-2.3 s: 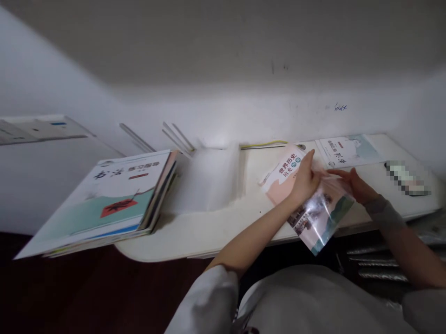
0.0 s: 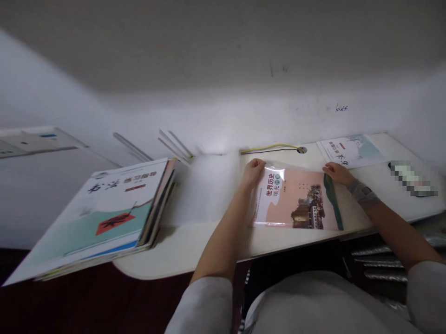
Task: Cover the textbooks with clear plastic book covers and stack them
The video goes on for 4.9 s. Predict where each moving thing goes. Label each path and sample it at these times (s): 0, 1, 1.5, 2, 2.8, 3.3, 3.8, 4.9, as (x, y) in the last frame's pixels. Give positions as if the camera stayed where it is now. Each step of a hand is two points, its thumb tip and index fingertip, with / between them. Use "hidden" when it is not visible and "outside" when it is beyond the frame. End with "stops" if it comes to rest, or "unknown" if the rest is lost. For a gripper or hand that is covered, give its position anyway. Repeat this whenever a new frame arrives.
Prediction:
left hand: (264, 163)/(263, 166) (264, 175)/(260, 167) (294, 192)/(290, 181) (294, 186)/(289, 176) (255, 177)/(248, 169) (254, 174)/(248, 164) unknown
right hand: (323, 169)/(324, 167) (319, 164)/(316, 165) (295, 189)/(293, 176) (299, 183)/(296, 174) (306, 177)/(304, 170) (302, 170)/(300, 167) (301, 164)/(303, 168) (298, 171)/(299, 172)

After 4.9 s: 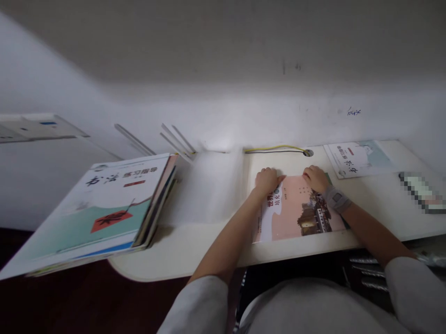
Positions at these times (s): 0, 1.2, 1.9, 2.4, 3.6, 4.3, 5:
pink history textbook in a clear cover: (300, 207) (327, 176) (360, 156) (362, 159) stops
clear plastic book cover: hidden hidden hidden hidden (212, 189) (272, 200) (290, 207)
left hand: (284, 176)/(276, 177) (287, 178)/(282, 172) (331, 158)/(329, 153) (328, 158)/(325, 151) (198, 208)/(195, 199) (331, 271)/(342, 264) (256, 220)/(252, 201)
right hand: (304, 175)/(305, 176) (376, 186)/(372, 182) (365, 196)/(361, 193) (366, 196)/(362, 194) (337, 177)/(334, 173) (314, 174)/(307, 176) (328, 222)/(320, 211)

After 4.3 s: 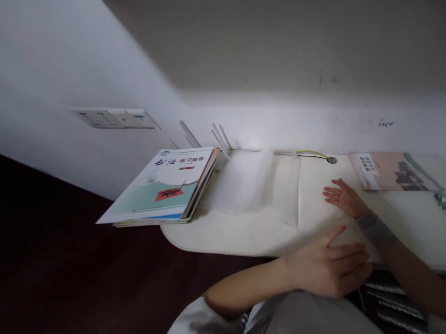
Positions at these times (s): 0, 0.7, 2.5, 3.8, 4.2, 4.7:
white and teal calligraphy textbook: (164, 184) (164, 184) (198, 163) (296, 209) stops
clear plastic book cover: (300, 195) (312, 207) (330, 211) stops
left hand: (352, 273)/(365, 269) (278, 214)/(276, 196) (182, 184)/(178, 169) (271, 213)/(267, 202) (274, 219)/(267, 205) (271, 229)/(267, 213)
right hand: (338, 179)/(329, 181) (348, 230)/(340, 217) (397, 244)/(377, 228) (378, 230)/(375, 214) (330, 261)/(333, 234) (327, 261)/(330, 236)

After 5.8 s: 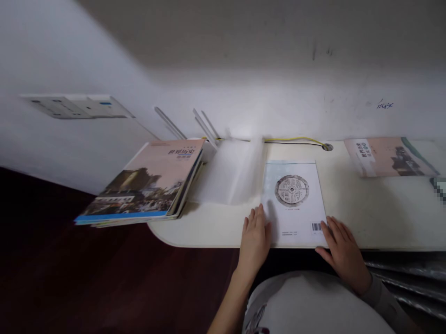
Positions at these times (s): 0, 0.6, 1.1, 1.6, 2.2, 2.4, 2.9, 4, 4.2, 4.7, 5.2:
white and teal calligraphy textbook: (293, 202) (299, 200) (305, 200) (308, 197) (313, 198) (314, 198) (311, 198) (313, 199) (313, 199) (316, 195) (318, 197)
clear plastic book cover: (328, 204) (328, 204) (328, 204) (328, 204) (328, 199) (326, 199) (321, 198) (325, 198) stops
left hand: (265, 224)/(262, 205) (321, 231)/(336, 213) (345, 232)/(355, 220) (352, 230)/(360, 219) (369, 236)/(371, 224) (375, 249)/(370, 227) (355, 185)/(349, 170) (355, 182)/(354, 166) (358, 181)/(356, 166) (352, 235)/(346, 202) (362, 233)/(357, 201)
right hand: (317, 247)/(321, 225) (344, 230)/(346, 212) (369, 225)/(366, 212) (380, 224)/(378, 214) (376, 225)/(376, 214) (375, 226)/(374, 213) (372, 227)/(367, 213) (358, 180)/(355, 170) (359, 182)/(356, 172) (387, 194)/(386, 186) (389, 194)/(384, 188)

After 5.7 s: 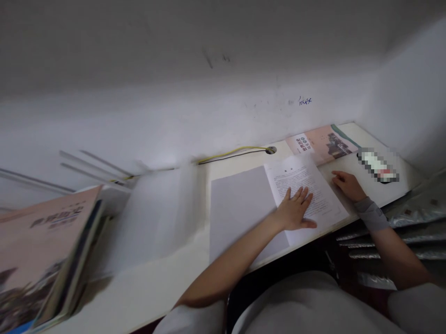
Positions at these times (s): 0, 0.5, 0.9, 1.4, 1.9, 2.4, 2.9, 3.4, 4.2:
left hand: (318, 227)/(314, 195) (242, 216)/(232, 198) (214, 223)/(204, 209) (230, 229)/(238, 213) (231, 253)/(234, 230) (221, 257)/(222, 235) (217, 258)/(214, 234) stops
right hand: (333, 178)/(331, 173) (329, 183)/(327, 170) (302, 219)/(298, 203) (303, 219)/(298, 203) (309, 218)/(304, 201) (312, 215)/(307, 203) (300, 246)/(302, 224) (302, 237)/(303, 214) (289, 201)/(289, 186)

